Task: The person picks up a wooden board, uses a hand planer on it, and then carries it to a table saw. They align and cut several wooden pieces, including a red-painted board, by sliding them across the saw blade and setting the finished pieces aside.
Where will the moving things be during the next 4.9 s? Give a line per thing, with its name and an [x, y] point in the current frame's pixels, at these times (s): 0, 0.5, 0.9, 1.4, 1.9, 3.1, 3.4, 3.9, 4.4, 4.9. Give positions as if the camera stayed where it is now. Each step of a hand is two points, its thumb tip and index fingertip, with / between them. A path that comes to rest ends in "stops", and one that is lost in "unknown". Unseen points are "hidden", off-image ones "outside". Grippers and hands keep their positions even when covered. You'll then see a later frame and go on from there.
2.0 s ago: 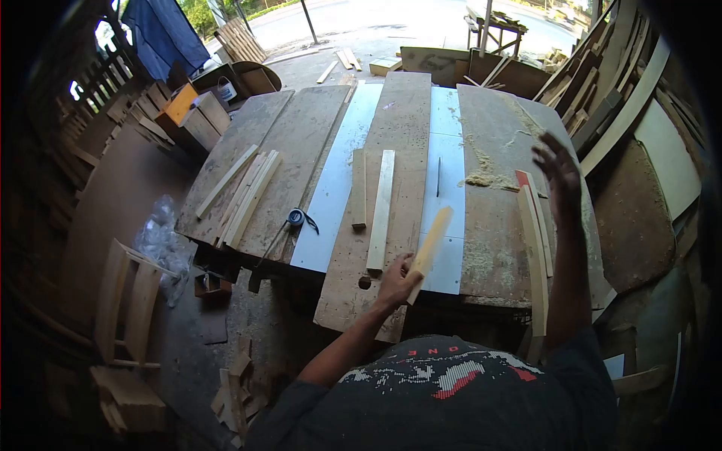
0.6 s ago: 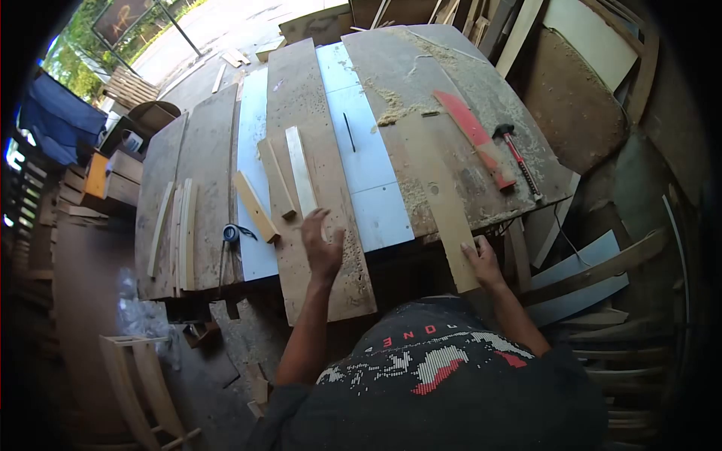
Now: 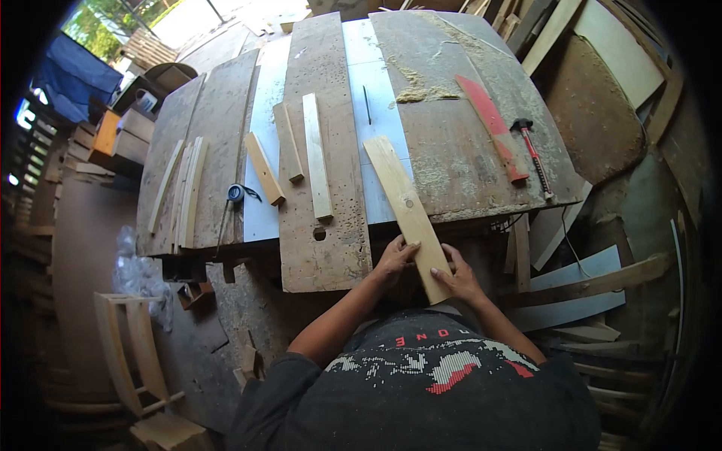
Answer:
pale wooden board with knot: [407, 214] [383, 214] [377, 206] [377, 205] [374, 216] [377, 199] [377, 193] [379, 192] [376, 178] [372, 153]
left hand: [417, 240]/[419, 237] [379, 211]/[373, 192] [363, 197]/[366, 180] [363, 196]/[366, 177] [384, 212]/[373, 201] [379, 203]/[373, 178] [377, 195]/[373, 171] [376, 193]/[373, 169] [383, 228]/[374, 200] unknown
right hand: [434, 270]/[443, 248] [397, 272]/[407, 248] [393, 257]/[402, 237] [393, 254]/[401, 233] [379, 280]/[394, 266] [394, 243]/[400, 226] [393, 234]/[398, 218] [392, 277]/[393, 242] [392, 264]/[390, 232] [389, 236]/[387, 205]

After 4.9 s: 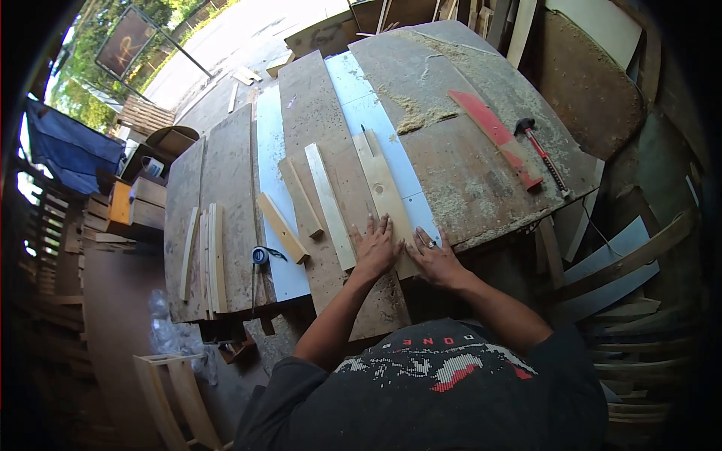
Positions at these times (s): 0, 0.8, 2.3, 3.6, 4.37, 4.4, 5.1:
pale wooden board with knot: [385, 197] [382, 185] [381, 190] [381, 188] [379, 171] [379, 171] [371, 152]
right hand: [417, 274]/[409, 245] [409, 256]/[401, 222] [408, 250]/[409, 221] [419, 247]/[412, 230] [417, 221]/[405, 212] [417, 220]/[405, 211] [405, 195]/[396, 188]

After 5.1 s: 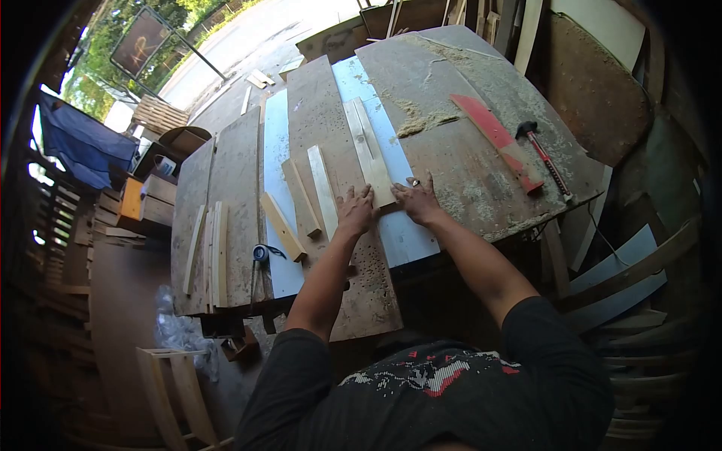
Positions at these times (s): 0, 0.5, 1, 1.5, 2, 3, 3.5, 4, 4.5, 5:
pale wooden board with knot: [369, 153] [364, 142] [361, 130] [358, 122] [350, 109] [335, 78] [306, 124] [302, 182] [303, 182] [303, 191]
pale narrow wooden strip: hidden hidden hidden hidden [361, 110] [424, 138] [341, 58] hidden hidden hidden
red-painted board: [499, 141] [499, 141] [499, 141] [499, 141] [499, 141] [499, 141] [499, 141] [499, 141] [511, 149] [479, 221]
left hand: [378, 211]/[370, 188] [373, 196]/[366, 174] unknown
right hand: [401, 197]/[394, 189] [396, 182]/[388, 174] [391, 167]/[383, 160] [386, 155]/[380, 150] [384, 145]/[377, 141] [463, 193]/[471, 187] [396, 113]/[401, 101] [533, 177]/[544, 166] [538, 187]/[531, 192] [504, 298]/[502, 272]

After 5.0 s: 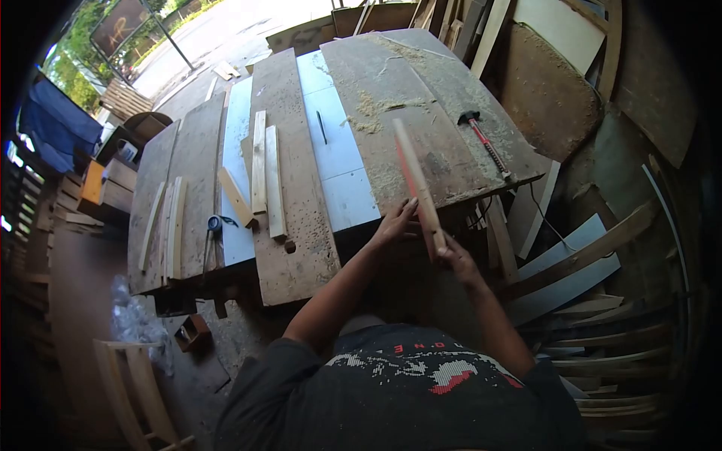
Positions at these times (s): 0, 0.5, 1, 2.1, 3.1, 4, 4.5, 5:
red-painted board: [417, 189] [391, 219] [340, 208] [332, 187] [329, 172] [323, 146] [321, 139] [318, 125]
left hand: [414, 201]/[414, 202] [390, 249]/[397, 247] [349, 240]/[342, 223] [336, 211]/[333, 195] [333, 198]/[330, 182] [329, 193]/[325, 172] [325, 183]/[321, 164] [320, 163]/[317, 144]
right hand: [441, 251]/[438, 231] [406, 288]/[424, 254] [353, 273]/[363, 247] [353, 244]/[349, 221] [347, 223]/[343, 204] [342, 190]/[341, 176] [343, 173]/[339, 165] [336, 155]/[334, 146]

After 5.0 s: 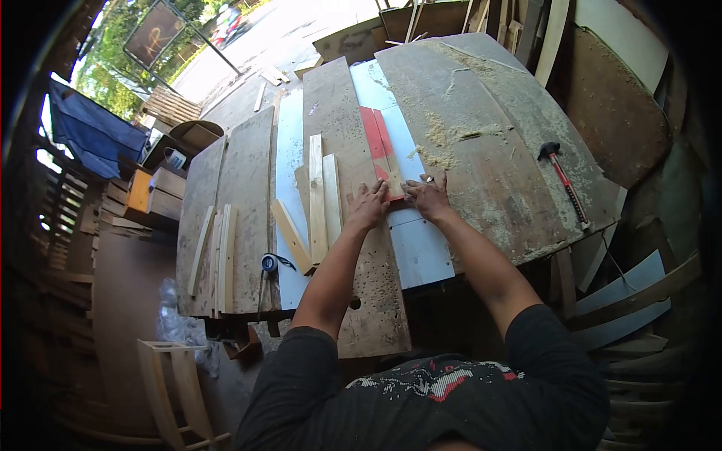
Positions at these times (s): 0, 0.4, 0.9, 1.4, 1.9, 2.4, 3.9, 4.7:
red-painted board: [382, 153] [379, 146] [377, 136] [368, 115] [361, 93] [338, 105] hidden hidden
right hand: [407, 198]/[403, 186] [404, 187]/[401, 175] [400, 173]/[397, 163] [446, 141]/[449, 126] [453, 144]/[461, 135] [457, 147]/[464, 139] [554, 345]/[555, 345] [580, 284]/[582, 289]

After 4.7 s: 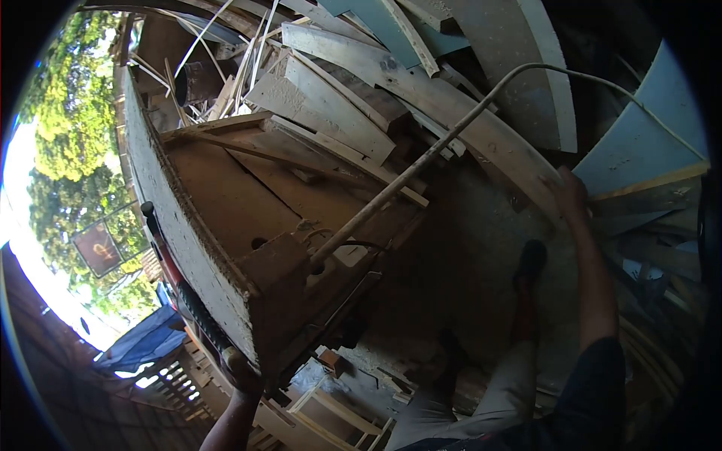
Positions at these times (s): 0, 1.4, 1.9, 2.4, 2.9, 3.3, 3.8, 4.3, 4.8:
wide pale wooden plank: [338, 110] [356, 125] [356, 133] [401, 205] outside outside outside [268, 438] [260, 437]
left hand: [225, 359]/[217, 321] [241, 360]/[243, 329] [241, 357]/[242, 330] [243, 348]/[217, 330] [266, 437]/[244, 430] outside [248, 434]/[256, 425] [272, 427]/[261, 415] [273, 417]/[257, 401]
right hand: [543, 178]/[557, 178] [414, 182]/[425, 168] [412, 173]/[419, 169] [469, 208]/[476, 204] outside outside outside/[340, 448] [312, 445]/[319, 435] [299, 430]/[298, 418]

